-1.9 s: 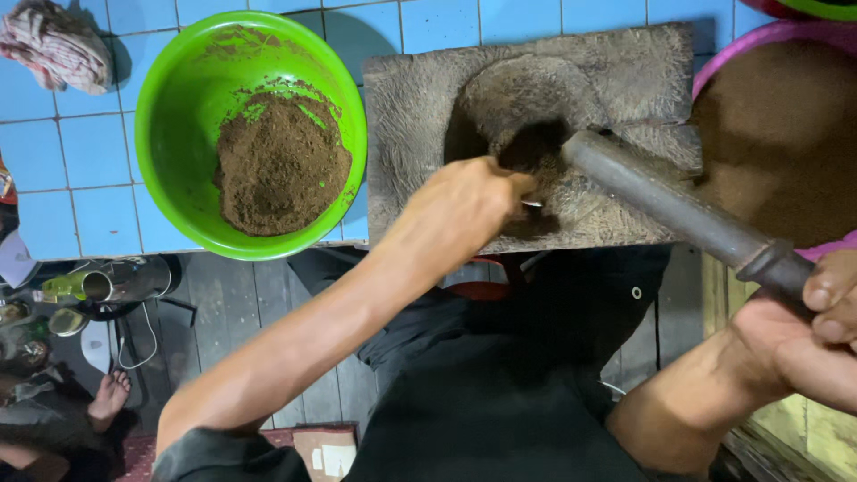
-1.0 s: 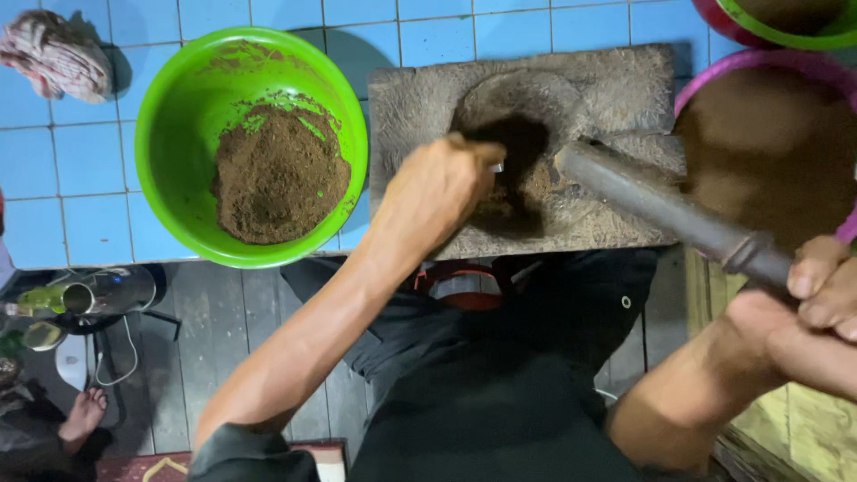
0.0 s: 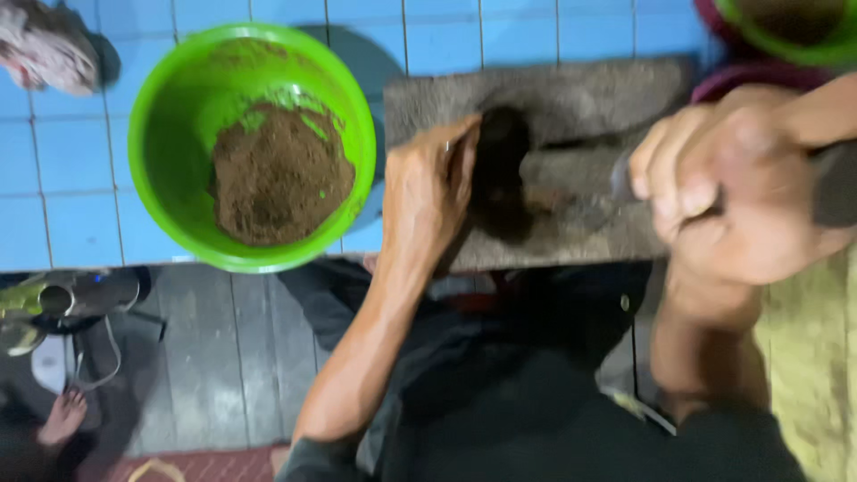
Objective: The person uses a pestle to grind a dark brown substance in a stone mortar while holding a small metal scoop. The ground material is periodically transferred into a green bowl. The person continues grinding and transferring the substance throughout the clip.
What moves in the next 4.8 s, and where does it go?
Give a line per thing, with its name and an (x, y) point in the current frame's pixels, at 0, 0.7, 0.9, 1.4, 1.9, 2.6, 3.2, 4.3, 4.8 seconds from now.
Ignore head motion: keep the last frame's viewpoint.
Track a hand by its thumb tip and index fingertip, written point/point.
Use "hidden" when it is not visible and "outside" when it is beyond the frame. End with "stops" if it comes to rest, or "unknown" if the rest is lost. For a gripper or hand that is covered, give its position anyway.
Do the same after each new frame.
long dark pestle: (629, 181) (574, 161) (557, 173) (584, 177) (622, 180) (654, 188) (611, 178) (592, 173) (579, 188)
right hand: (691, 168)/(690, 194) (569, 78)/(594, 171) (537, 113)/(565, 157) (653, 128)/(620, 193) (697, 169)/(690, 213) (656, 202)/(724, 208) (683, 154)/(685, 191) (637, 121)/(638, 160) (621, 150)/(634, 192)

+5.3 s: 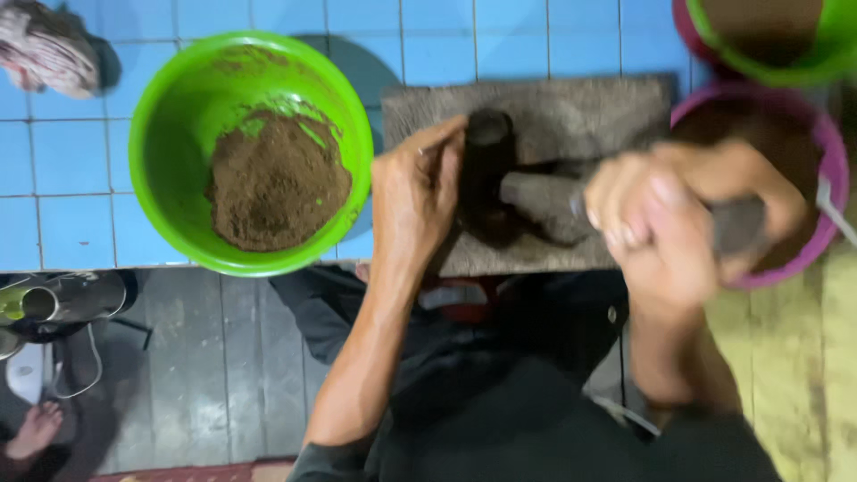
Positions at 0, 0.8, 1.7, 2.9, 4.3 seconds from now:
long dark pestle: (587, 206) (648, 250) (689, 266) (696, 275) (700, 278)
small metal spoon: (459, 137) (494, 161) (519, 217) (527, 208) (529, 157)
left hand: (458, 134)/(467, 118) (496, 154)/(505, 137) (515, 206)/(514, 206) (528, 200)/(540, 191) (521, 151)/(531, 151)
right hand: (688, 213)/(647, 225) (719, 259)/(775, 286) (771, 373)/(799, 353) outside/(802, 382) outside/(807, 399)

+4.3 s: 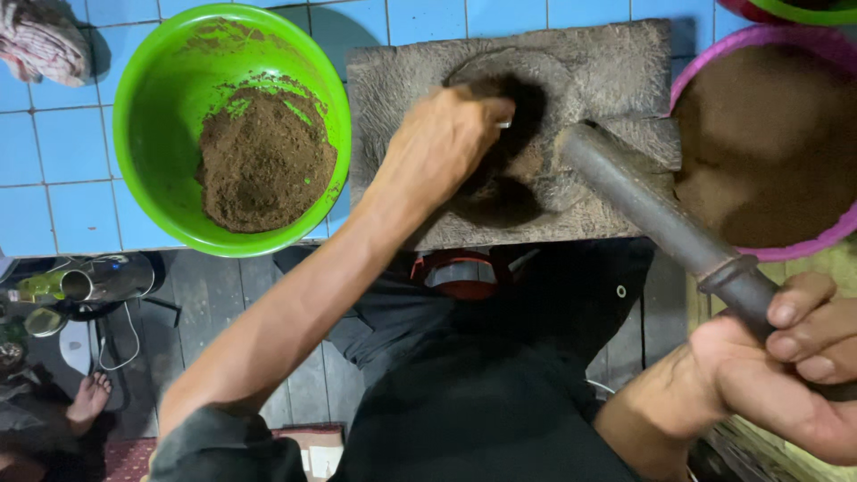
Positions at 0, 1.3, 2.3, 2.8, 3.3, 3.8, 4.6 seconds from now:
long dark pestle: (700, 253) (696, 252) (695, 248) (694, 247) (694, 245) (688, 216) (490, 143)
small metal spoon: (502, 123) (487, 123) (498, 173) (486, 174) (510, 144) (462, 163) (425, 123)
left hand: (493, 117)/(505, 117) (472, 118)/(486, 128) (473, 174)/(480, 187) (470, 165)/(474, 178) (479, 131)/(508, 131) (463, 159)/(474, 139) (427, 122)/(438, 97)
right hand: outside/(818, 387) outside/(803, 381) outside/(806, 378) outside/(798, 372) outside/(804, 372) outside/(810, 293) (523, 44)/(540, 125)

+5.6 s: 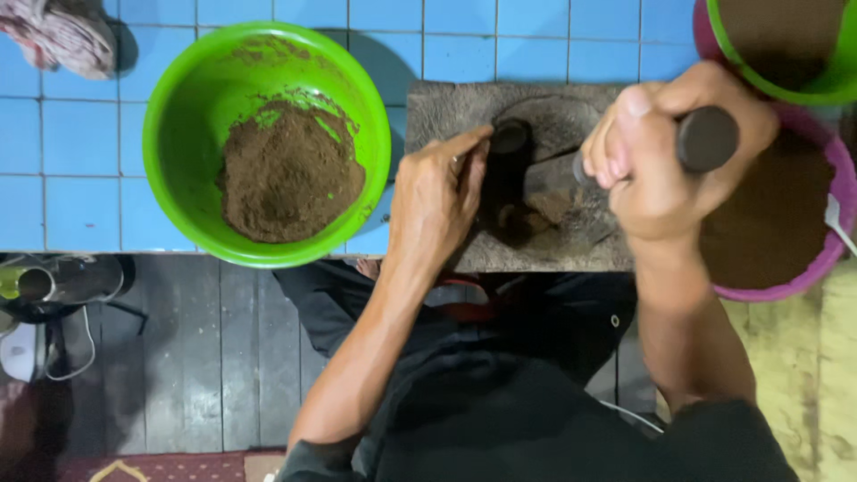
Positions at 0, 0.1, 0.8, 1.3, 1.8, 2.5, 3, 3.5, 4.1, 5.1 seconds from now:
long dark pestle: (585, 167) (599, 169) (589, 180) (611, 189) (668, 251) (694, 275) (693, 277) (689, 274) (686, 270) (624, 193)
small metal spoon: (478, 146) (478, 149) (482, 147) (481, 147) (530, 162) (526, 218) (568, 215) (534, 193) (525, 199) (495, 152)
left hand: (483, 154)/(494, 134) (482, 153)/(493, 133) (485, 153)/(495, 135) (486, 149)/(496, 133) (523, 167)/(510, 178) (531, 221)/(547, 201) (563, 214)/(565, 205) (520, 181)/(535, 185) (517, 193)/(534, 180) (500, 155)/(504, 140)
right hand: (628, 100)/(637, 136) (652, 121)/(662, 147) (612, 102)/(626, 173) (660, 150)/(687, 187) (788, 270)/(771, 293) outside/(831, 355) outside/(837, 354) outside/(826, 356) outside/(810, 351) (750, 138)/(707, 179)

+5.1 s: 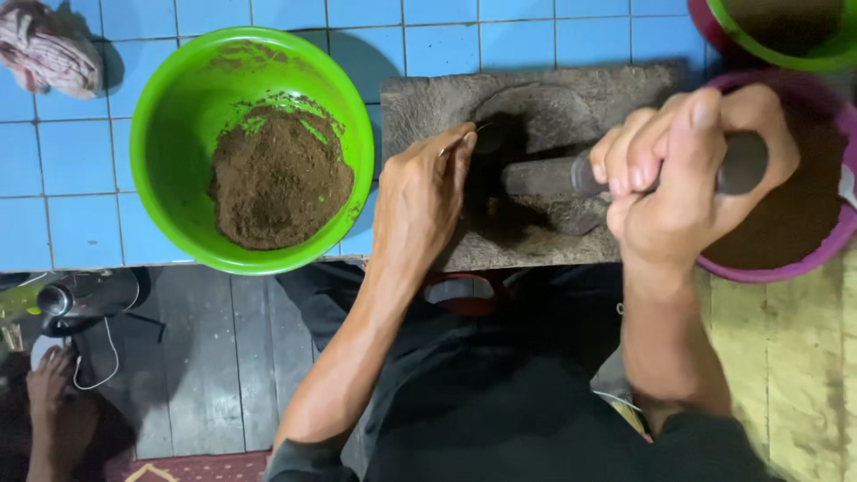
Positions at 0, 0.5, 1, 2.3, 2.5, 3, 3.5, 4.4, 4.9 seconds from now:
long dark pestle: (585, 174) (619, 168) (555, 180) (609, 181) (562, 180) (591, 179) (695, 249) (719, 257) (710, 257)
small metal spoon: (463, 139) (458, 137) (455, 144) (451, 144) (456, 134) (457, 150) (501, 141) (552, 184) (498, 183)
left hand: (468, 142)/(473, 126) (463, 141)/(469, 119) (461, 139)/(466, 117) (461, 140)/(468, 119) (461, 136)/(466, 115) (462, 141)/(469, 123) (499, 142)/(515, 118) (525, 178)/(522, 193) (506, 182)/(512, 174)
right hand: (708, 105)/(672, 153) (727, 128)/(693, 176) (647, 122)/(648, 140) (709, 158)/(685, 204) (639, 129)/(633, 163) (688, 131)/(680, 156) (735, 267)/(785, 327) outside/(834, 357) outside/(826, 360)

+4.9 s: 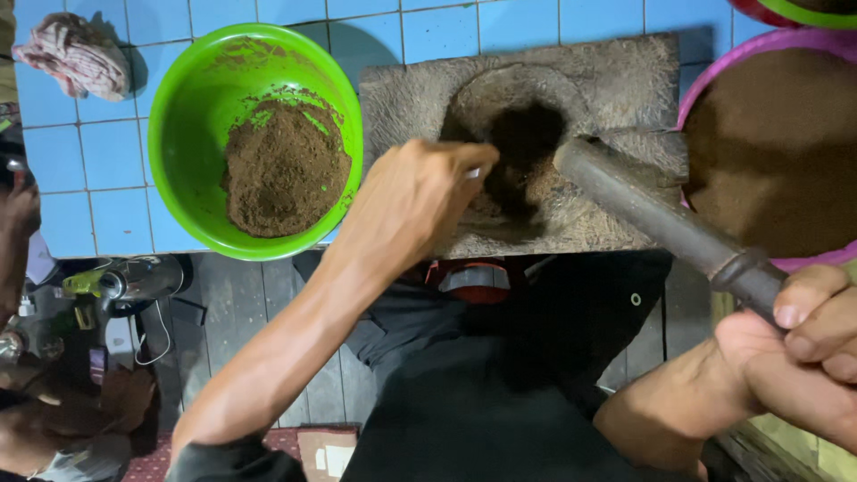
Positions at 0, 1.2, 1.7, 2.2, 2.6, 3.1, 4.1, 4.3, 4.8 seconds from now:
small metal spoon: (474, 173) (511, 201) (500, 172) (496, 135) (511, 200) (482, 185) (491, 151) (502, 131) (516, 156)
left hand: (480, 171)/(490, 163) (506, 196)/(532, 182) (476, 161)/(483, 165) (482, 144)/(489, 151) (483, 178)/(506, 192) (474, 182)/(462, 205) (476, 143)/(474, 162) (477, 126)/(478, 143) (482, 157)/(498, 169)

